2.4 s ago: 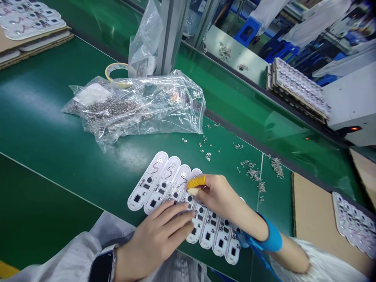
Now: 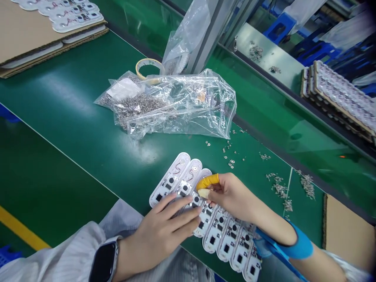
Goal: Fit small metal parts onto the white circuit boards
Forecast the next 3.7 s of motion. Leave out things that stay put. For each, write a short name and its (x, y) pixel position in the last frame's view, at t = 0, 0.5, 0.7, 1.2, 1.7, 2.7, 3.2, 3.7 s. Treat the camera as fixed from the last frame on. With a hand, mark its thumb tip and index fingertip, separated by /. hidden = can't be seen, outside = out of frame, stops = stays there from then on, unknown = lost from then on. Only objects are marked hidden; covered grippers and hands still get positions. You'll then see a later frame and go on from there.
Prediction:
left hand: (191, 226)/(200, 221) (191, 224)/(201, 222) (188, 225)/(199, 219) (185, 219)/(200, 203) (185, 219)/(198, 201) (186, 219)/(199, 203) (224, 263)/(216, 274) (192, 263)/(192, 257)
right hand: (204, 192)/(199, 199) (203, 190)/(195, 194) (215, 199)/(210, 190) (286, 191)/(282, 187) (313, 194)/(302, 186) (280, 192)/(271, 194) unknown

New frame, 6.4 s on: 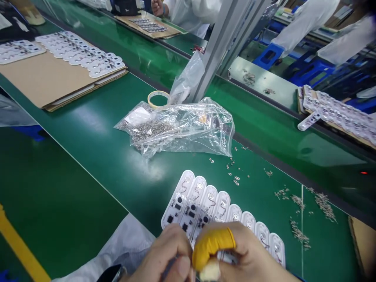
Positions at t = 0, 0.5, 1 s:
small metal part: (196, 271) (178, 191) (178, 191)
left hand: (185, 243)/(187, 259) (168, 228)/(181, 219) (167, 227)/(182, 222)
right hand: (193, 262)/(190, 266) (182, 190)/(176, 195) (184, 188)/(178, 196)

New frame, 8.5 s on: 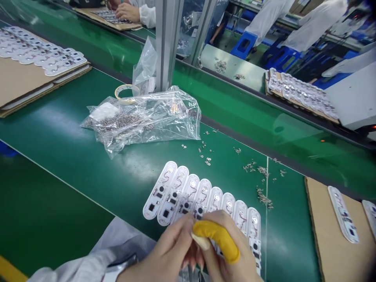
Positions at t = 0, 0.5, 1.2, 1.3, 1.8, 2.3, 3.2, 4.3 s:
small metal part: (192, 231) (168, 207) (161, 181) hidden hidden hidden hidden hidden
small metal part: hidden hidden hidden hidden hidden hidden (196, 152) (169, 226)
left hand: (197, 218)/(203, 248) (162, 217)/(163, 244) (150, 205)/(157, 205) (149, 204)/(158, 204) (150, 205)/(160, 206) (151, 208)/(160, 208) (154, 196)/(164, 190) (168, 213)/(173, 231)
right hand: (199, 233)/(197, 230) (171, 201)/(169, 210) (171, 181)/(164, 194) (168, 188)/(161, 201) (192, 165)/(188, 162) (189, 147)/(188, 149) (200, 152)/(198, 150) (172, 219)/(170, 220)

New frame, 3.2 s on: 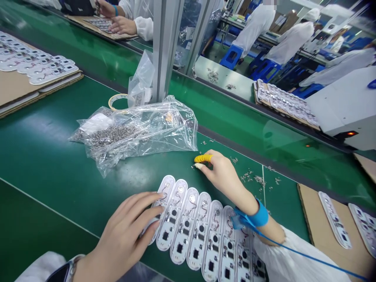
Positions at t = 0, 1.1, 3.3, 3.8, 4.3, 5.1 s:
white oval circuit board: (161, 205) (163, 193) stops
small metal part: (194, 164) (171, 258) (177, 211) (184, 212) (189, 213) hidden
left hand: (153, 219)/(163, 210) (170, 241)/(175, 261) (171, 210)/(171, 210) unknown
right hand: (198, 164)/(196, 162) (174, 248)/(172, 251) (186, 207)/(180, 208) unknown

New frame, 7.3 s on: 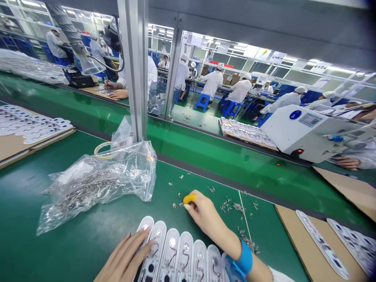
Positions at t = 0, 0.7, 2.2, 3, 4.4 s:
small metal part: hidden (190, 206) outside (179, 265) hidden
left hand: outside/(154, 242) outside/(156, 241) outside outside outside
right hand: (189, 203)/(185, 204) (192, 207)/(194, 210) unknown

